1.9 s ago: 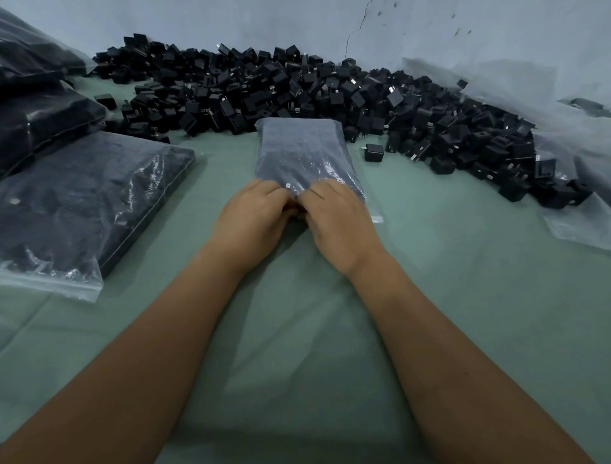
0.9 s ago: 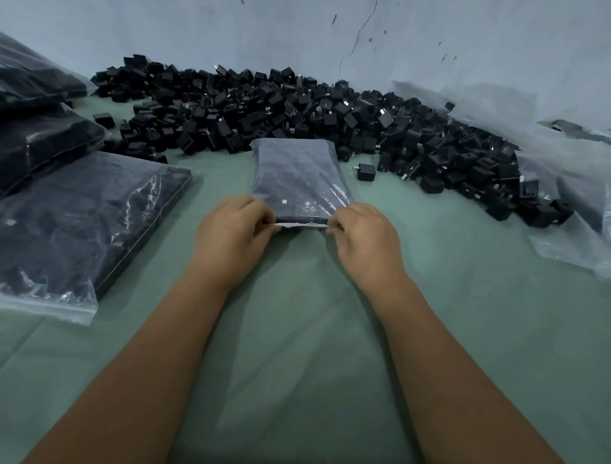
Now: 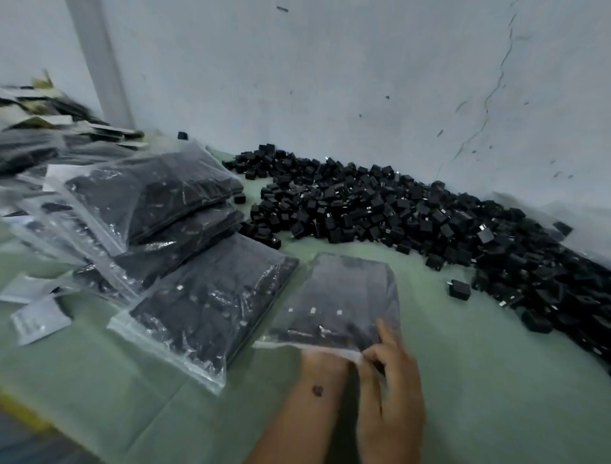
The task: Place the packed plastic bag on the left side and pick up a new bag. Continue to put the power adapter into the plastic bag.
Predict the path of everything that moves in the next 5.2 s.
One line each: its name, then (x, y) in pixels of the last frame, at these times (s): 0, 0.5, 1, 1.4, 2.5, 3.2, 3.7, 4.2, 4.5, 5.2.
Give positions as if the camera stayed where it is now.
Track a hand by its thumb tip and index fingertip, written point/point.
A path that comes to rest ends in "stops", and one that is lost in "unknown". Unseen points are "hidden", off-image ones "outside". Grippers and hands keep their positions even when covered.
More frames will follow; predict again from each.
clear zip bag packed with black adapters: (305, 273) (221, 249) (202, 267) (239, 259) stops
clear plastic zip bag: hidden hidden hidden outside (469, 305) (418, 348) (403, 349) (385, 355) (395, 337) (390, 332)

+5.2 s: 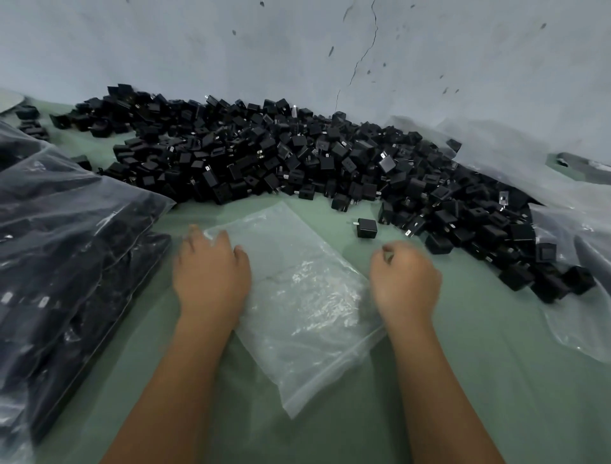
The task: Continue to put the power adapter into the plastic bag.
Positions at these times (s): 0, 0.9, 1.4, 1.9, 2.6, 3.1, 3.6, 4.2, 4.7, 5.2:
clear plastic zip bag: (291, 301) (301, 257) (306, 262) (307, 263) (318, 262) (327, 251) (311, 253) (319, 257) (313, 255) (310, 250)
black power adapter: (367, 229) (397, 251) (338, 293) (306, 297) (270, 255) (261, 237) (250, 215) stops
black power adapter: (438, 243) (438, 243) (438, 243) (438, 243) (438, 243) (438, 243) (438, 243) (424, 254) (415, 271) (333, 303)
left hand: (236, 248)/(221, 230) (352, 302)/(344, 278) (311, 308)/(323, 308) (302, 274)/(310, 266) (336, 296)/(346, 275) (346, 299)/(357, 279) (328, 286)/(339, 276) (324, 295)/(330, 294) (333, 286)/(340, 285) (307, 272)/(324, 264)
right hand: (385, 248)/(385, 247) (388, 257)/(411, 223) (327, 303)/(338, 276) (307, 310)/(314, 292) (315, 291)/(316, 268) unknown

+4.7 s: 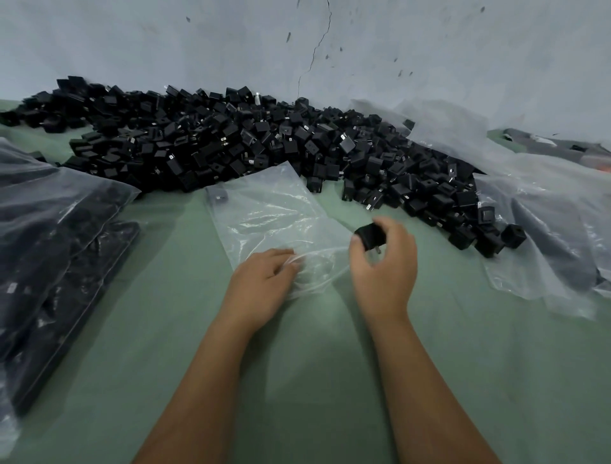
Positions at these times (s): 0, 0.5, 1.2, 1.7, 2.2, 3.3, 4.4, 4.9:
clear plastic zip bag: (277, 228) (273, 222) (282, 221) (283, 216) (279, 219) (290, 234) (291, 235) (282, 235)
black power adapter: (370, 236) (298, 272) hidden hidden (229, 199) stops
black power adapter: (462, 238) (462, 238) (462, 238) (462, 238) (462, 238) (428, 228) (379, 242) (371, 235)
left hand: (298, 256)/(306, 257) (273, 245)/(289, 237) (293, 254)/(300, 232) (299, 251)/(304, 229) (284, 240)/(292, 226) (306, 268)/(313, 245) (307, 272)/(308, 243) (298, 264)/(307, 247)
right hand: (359, 234)/(373, 216) (311, 280)/(301, 265) (290, 269)/(282, 273) unknown

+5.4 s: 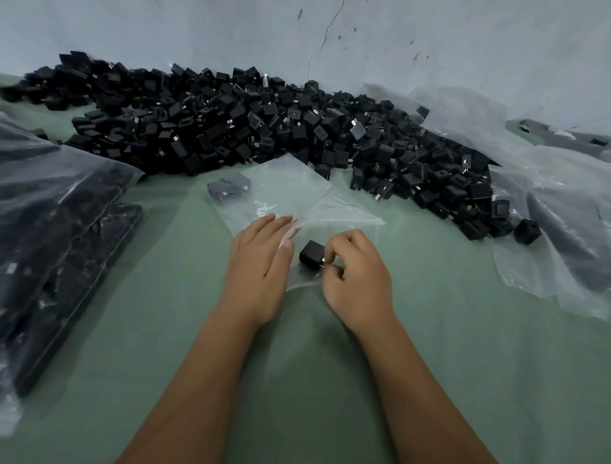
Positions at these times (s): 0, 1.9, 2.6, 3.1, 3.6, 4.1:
black power adapter: (313, 255) (241, 179) stops
black power adapter: (473, 228) (473, 228) (463, 216) (415, 216) (307, 251) (312, 245)
left hand: (284, 237)/(300, 220) (318, 248)/(320, 208) (298, 240)/(301, 225) (300, 238)/(306, 225) (289, 231)/(303, 214) (287, 227)/(302, 204)
right hand: (334, 267)/(327, 261) (286, 226)/(287, 202) (441, 226)/(472, 210) (414, 227)/(413, 201) (309, 240)/(314, 231) (342, 253)/(333, 253)

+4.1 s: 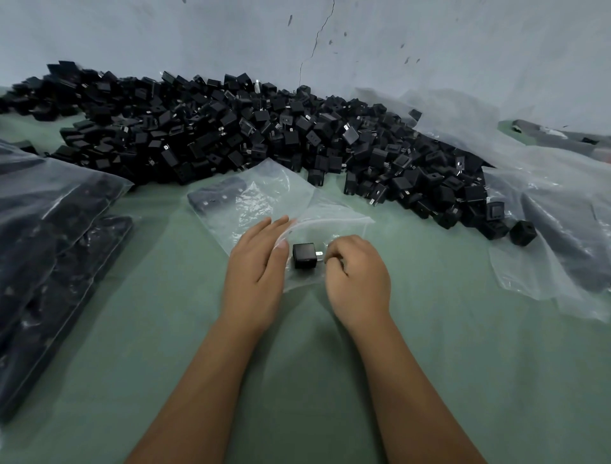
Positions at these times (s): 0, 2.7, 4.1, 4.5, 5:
clear plastic zip bag: (279, 215) (275, 213) (282, 228) (281, 229) (278, 222)
black power adapter: (305, 255) (247, 182) stops
black power adapter: hidden hidden (415, 220) (374, 235) (308, 262)
left hand: (280, 237)/(294, 212) (287, 239)/(299, 215) (311, 260)/(319, 240) (303, 254)/(316, 250) (283, 242)/(301, 242)
right hand: (337, 261)/(328, 261) (287, 235)/(289, 248) (411, 222)/(431, 206) (370, 237)/(385, 217) (339, 274)/(322, 264)

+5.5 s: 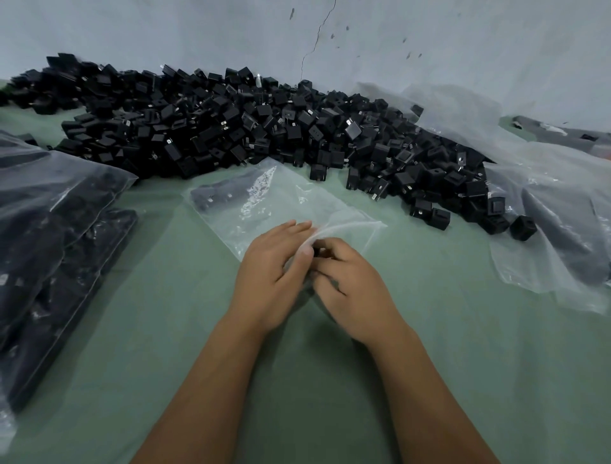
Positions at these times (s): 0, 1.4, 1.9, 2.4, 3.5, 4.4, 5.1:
clear plastic zip bag: (282, 212) (275, 210) (280, 211) (291, 251) (285, 308) stops
black power adapter: (318, 251) hidden hidden (300, 185) stops
left hand: (305, 242)/(323, 226) (318, 244)/(330, 221) (323, 251)/(337, 220) (307, 270)/(318, 247) (268, 253)/(264, 211) (262, 245)/(226, 193) (265, 249)/(266, 234)

